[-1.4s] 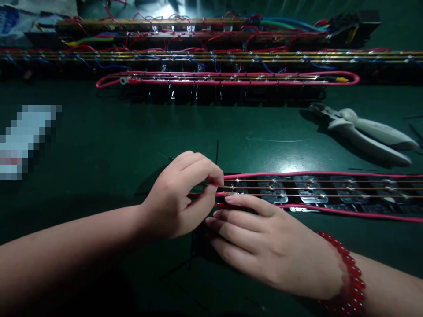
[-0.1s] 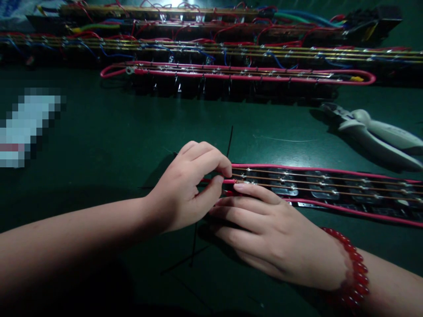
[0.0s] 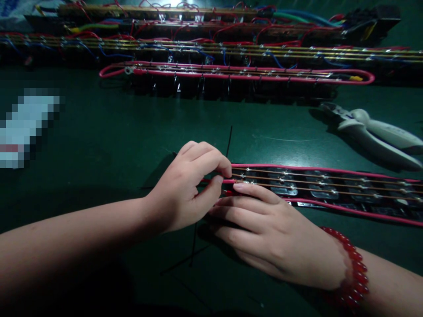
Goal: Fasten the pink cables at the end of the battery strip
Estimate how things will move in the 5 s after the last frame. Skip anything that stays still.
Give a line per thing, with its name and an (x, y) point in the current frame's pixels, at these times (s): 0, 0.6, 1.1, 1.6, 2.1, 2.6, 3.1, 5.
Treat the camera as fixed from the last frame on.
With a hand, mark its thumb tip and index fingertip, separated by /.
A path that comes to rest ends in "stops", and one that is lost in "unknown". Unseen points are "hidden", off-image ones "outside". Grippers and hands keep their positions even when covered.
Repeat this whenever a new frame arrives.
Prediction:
battery strip with pink cables: (319, 188) (322, 188) (324, 188) (324, 191) (326, 191) (324, 191) (324, 191) (356, 197)
left hand: (216, 173)/(225, 180) (215, 174)/(226, 178) (215, 173)/(227, 172) (223, 180)/(231, 171) (222, 178)/(227, 168) (221, 177)/(227, 173) (228, 189)/(239, 187) (229, 185)/(231, 171)
right hand: (228, 235)/(216, 231) (232, 237)/(221, 234) (246, 189)/(241, 169) (246, 194)/(241, 175) (244, 191)/(239, 168) (243, 193)/(239, 169) (245, 191)/(238, 169) outside

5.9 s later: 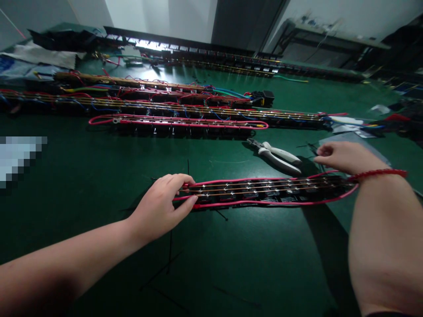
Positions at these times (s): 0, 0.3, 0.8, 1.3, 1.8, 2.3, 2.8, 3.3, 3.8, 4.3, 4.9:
battery strip with pink cables: (260, 191) (259, 191) (259, 191) (255, 190) (251, 188) (248, 187) (249, 188) (252, 188) (252, 189) (253, 188) (257, 187)
black zip tie: hidden hidden hidden hidden hidden hidden hidden hidden (205, 212) (205, 214) (211, 204)
right hand: (311, 155)/(313, 152) (315, 152)/(320, 149) (233, 229)/(226, 230) (219, 229)/(220, 234) (208, 231)/(212, 236) (196, 269)/(170, 250) (195, 267)/(194, 265) (209, 246)/(199, 252) (206, 220)/(197, 214) (208, 221)/(195, 201) (215, 230)/(212, 232)

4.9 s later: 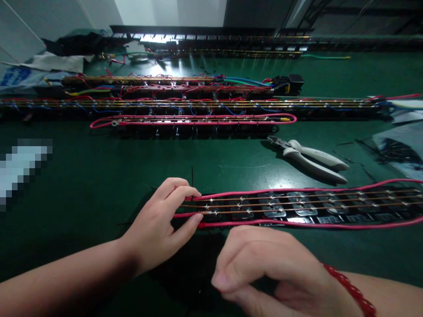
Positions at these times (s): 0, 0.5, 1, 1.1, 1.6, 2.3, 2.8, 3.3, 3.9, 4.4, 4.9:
battery strip with pink cables: (283, 206) (279, 205) (280, 207) (280, 207) (279, 208) (278, 212) (276, 213) (277, 210) (275, 208) (271, 210) (272, 212)
black zip tie: (218, 228) (226, 216) (220, 206) (219, 206) (215, 206) (211, 218) (210, 204) (219, 206) (217, 204) (217, 209) (217, 215)
left hand: (194, 211)/(200, 198) (197, 215)/(204, 193) (195, 217)/(215, 209) (195, 217)/(215, 210) (193, 221)/(207, 207) (205, 231)/(209, 215) (203, 235)/(208, 195) (202, 234)/(212, 202) (208, 239)/(214, 203) (202, 232)/(209, 194) (204, 231)/(211, 205)
right hand: (222, 278)/(216, 284) (230, 250)/(231, 264) (229, 229)/(224, 231) (227, 226)/(222, 229) (224, 228)/(221, 233) (228, 238)/(217, 240) (227, 231)/(219, 232) (225, 221)/(222, 219) (225, 220)/(223, 215) (236, 222)/(234, 226) (230, 229)/(230, 232)

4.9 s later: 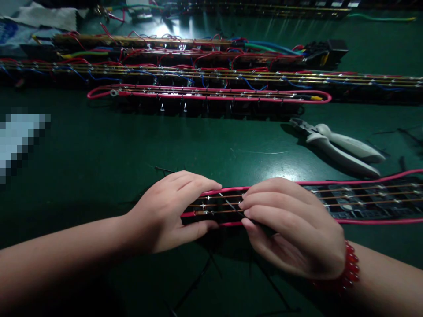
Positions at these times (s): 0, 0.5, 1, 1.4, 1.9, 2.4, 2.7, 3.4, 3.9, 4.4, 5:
black zip tie: (229, 203) (227, 199) (222, 187) (226, 188) (231, 191) stops
left hand: (211, 218)/(220, 191) (211, 218)/(219, 191) (212, 219)/(222, 186) (212, 222)/(223, 180) (213, 223)/(228, 194) (213, 222)/(230, 196) (213, 223)/(230, 197) (213, 223)/(232, 198) (211, 221)/(234, 207) (212, 220)/(233, 202) (213, 224)/(232, 199)
right hand: (243, 219)/(244, 222) (236, 215)/(239, 220) (234, 213)/(235, 216) (236, 209)/(233, 208) (235, 206)/(235, 203) (234, 207)/(235, 202) (234, 206)/(236, 202) (235, 205)/(235, 202) stops

